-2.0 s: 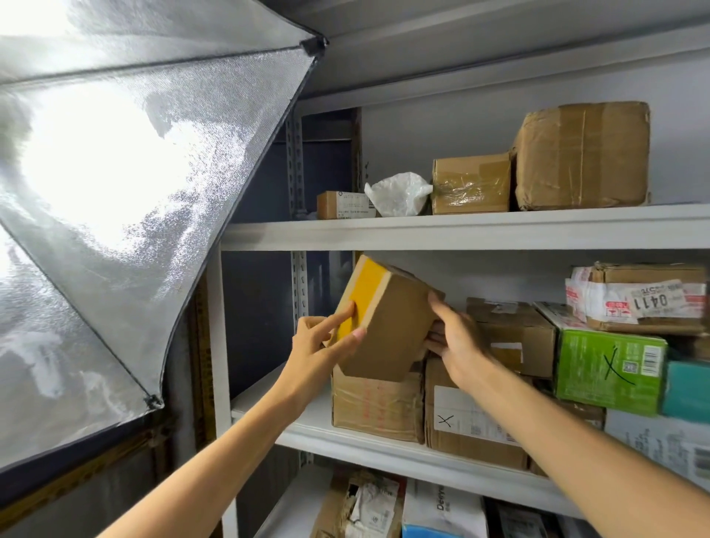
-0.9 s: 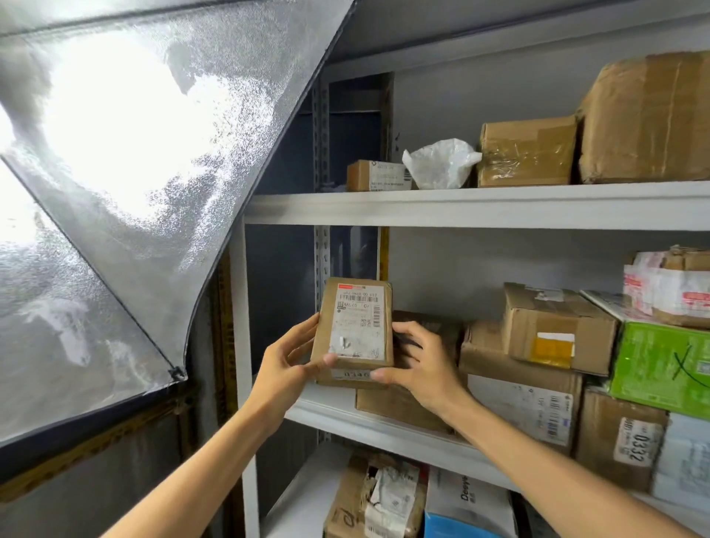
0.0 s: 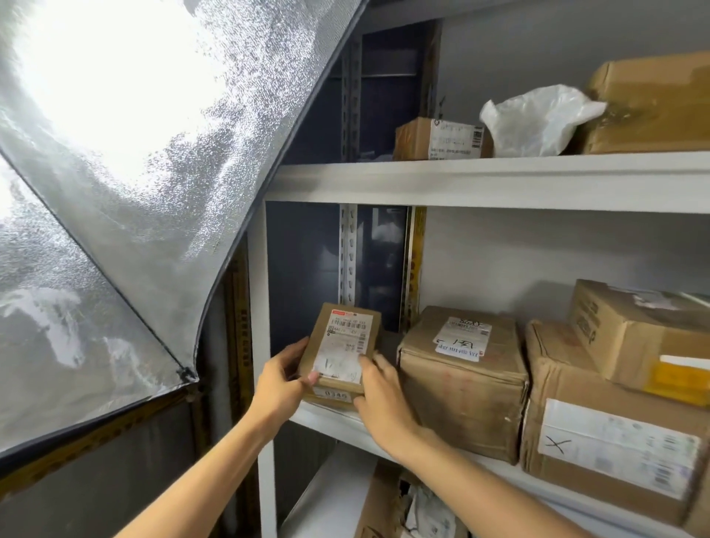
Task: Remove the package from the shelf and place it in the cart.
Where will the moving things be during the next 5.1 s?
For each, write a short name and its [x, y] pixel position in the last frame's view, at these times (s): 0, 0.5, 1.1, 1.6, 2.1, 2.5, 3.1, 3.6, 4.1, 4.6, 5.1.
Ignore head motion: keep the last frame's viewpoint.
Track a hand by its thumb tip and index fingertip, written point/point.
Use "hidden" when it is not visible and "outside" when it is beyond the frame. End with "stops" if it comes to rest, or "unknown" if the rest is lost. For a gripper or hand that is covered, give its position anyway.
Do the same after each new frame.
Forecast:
cardboard box marked 8685: [464, 377] [464, 377] [463, 377] [456, 385] [452, 395] [455, 404] [446, 406] [446, 454] [518, 526] outside hidden
left hand: [318, 377]/[308, 340] [320, 366]/[319, 344] [444, 354]/[430, 334] [431, 386]/[419, 362] [435, 404]/[420, 401] [424, 411]/[386, 368] [406, 472]/[379, 399] outside/[389, 449] outside/[411, 503] outside unknown
right hand: [360, 395]/[354, 348] [373, 398]/[373, 352] [474, 407]/[484, 345] [481, 428]/[479, 361] [483, 402]/[483, 403] [485, 421]/[515, 410] [484, 466]/[516, 399] outside/[506, 434] outside/[613, 503] unknown

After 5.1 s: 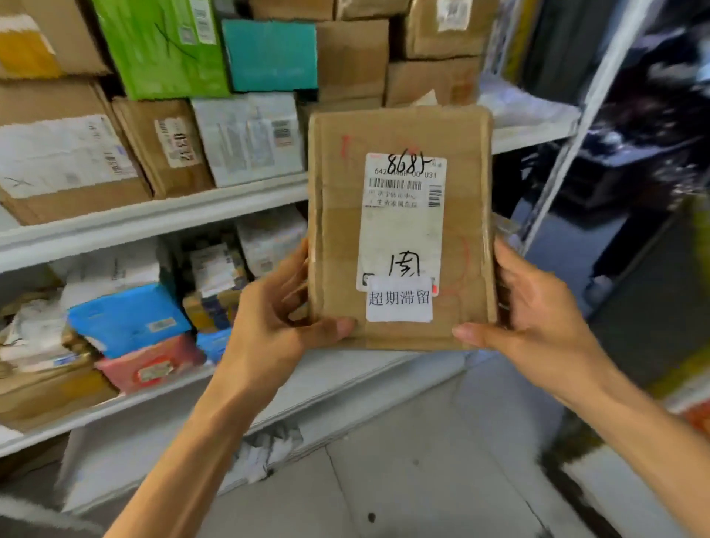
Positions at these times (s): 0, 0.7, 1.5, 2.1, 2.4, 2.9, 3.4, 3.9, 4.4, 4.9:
cardboard box marked 8685: [402, 227] outside outside outside outside outside outside outside outside outside
left hand: [353, 330]/[329, 242] [699, 365]/outside outside outside outside outside outside outside outside outside
right hand: [447, 335]/[463, 227] outside outside outside outside outside outside outside outside outside

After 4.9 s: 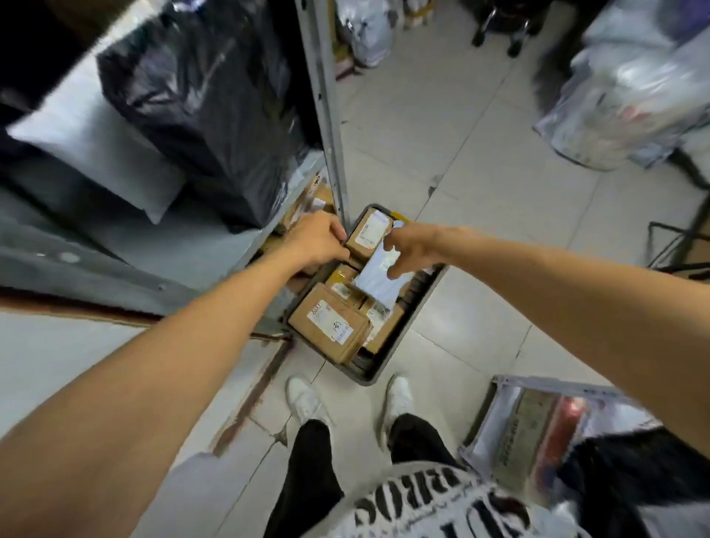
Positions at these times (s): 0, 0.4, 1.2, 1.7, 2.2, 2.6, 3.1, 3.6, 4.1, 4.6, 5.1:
left hand: [348, 255]/[346, 241] [290, 286]/[276, 265] unknown
right hand: [386, 273]/[390, 248] [344, 266]/[340, 230] unknown

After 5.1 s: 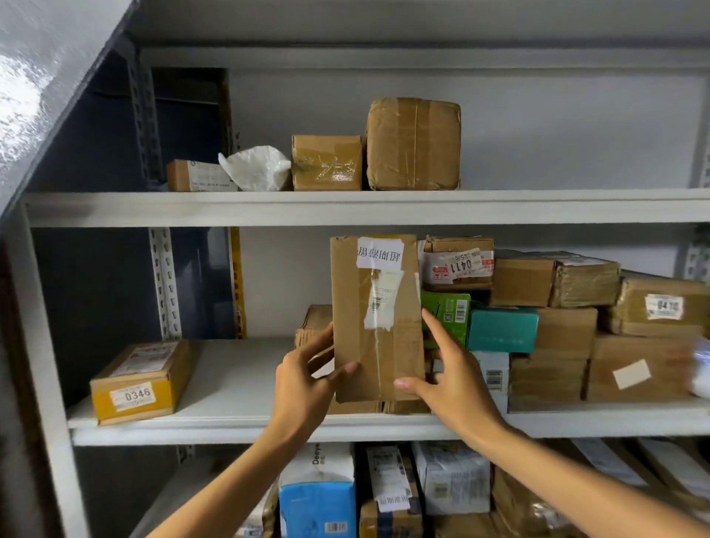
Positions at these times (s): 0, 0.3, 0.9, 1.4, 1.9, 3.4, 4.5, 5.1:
narrow cardboard box with torn label: [377, 317] [475, 324] outside hidden hidden hidden hidden hidden
left hand: [362, 366]/[342, 323] [448, 376]/[433, 328] outside unknown
right hand: [395, 380]/[423, 302] [497, 395]/[537, 322] unknown

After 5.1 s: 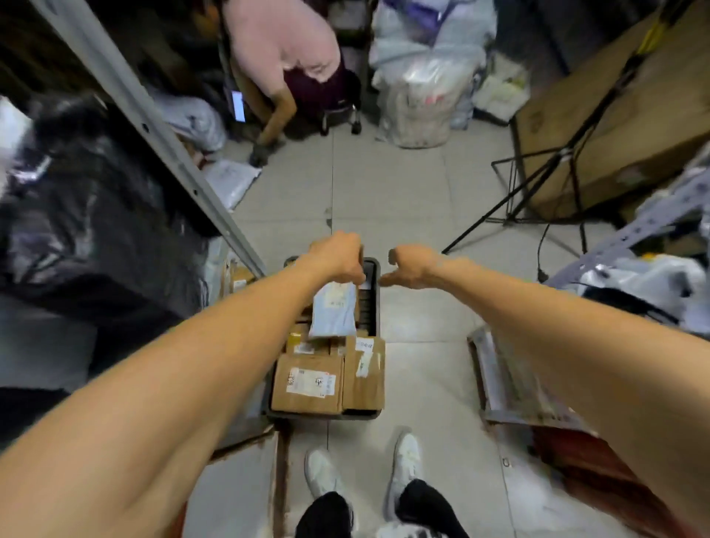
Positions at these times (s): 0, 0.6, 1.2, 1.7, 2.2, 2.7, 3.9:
left hand: [359, 280]/[356, 267] [384, 86]/[376, 67] outside unknown
right hand: [376, 279]/[390, 267] [459, 89]/[500, 61] outside/[54, 350] unknown

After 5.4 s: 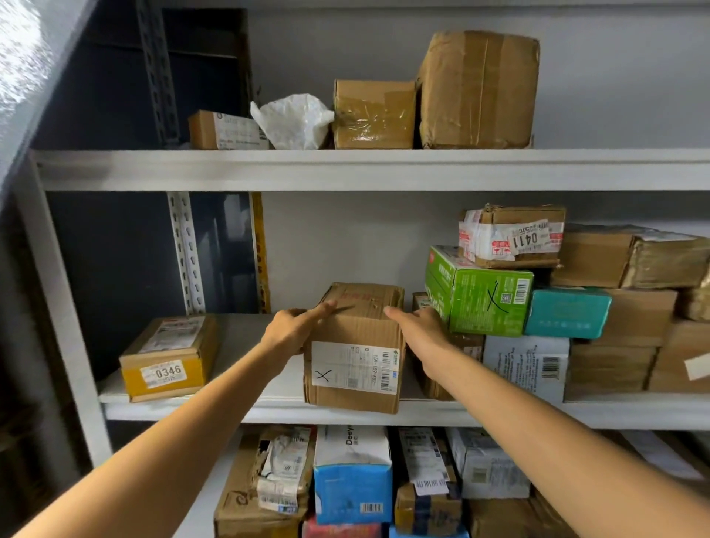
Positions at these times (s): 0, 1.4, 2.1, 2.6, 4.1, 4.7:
cardboard box with X-marked label: [355, 347] [351, 352] [359, 341] [335, 310] outside hidden
left hand: [333, 299]/[317, 315] [326, 371]/[307, 303] [301, 318]/[307, 287] [299, 358]/[295, 324] outside unknown
right hand: [383, 305]/[395, 322] [387, 375]/[394, 340] [396, 302]/[384, 317] [412, 349]/[402, 298] outside unknown

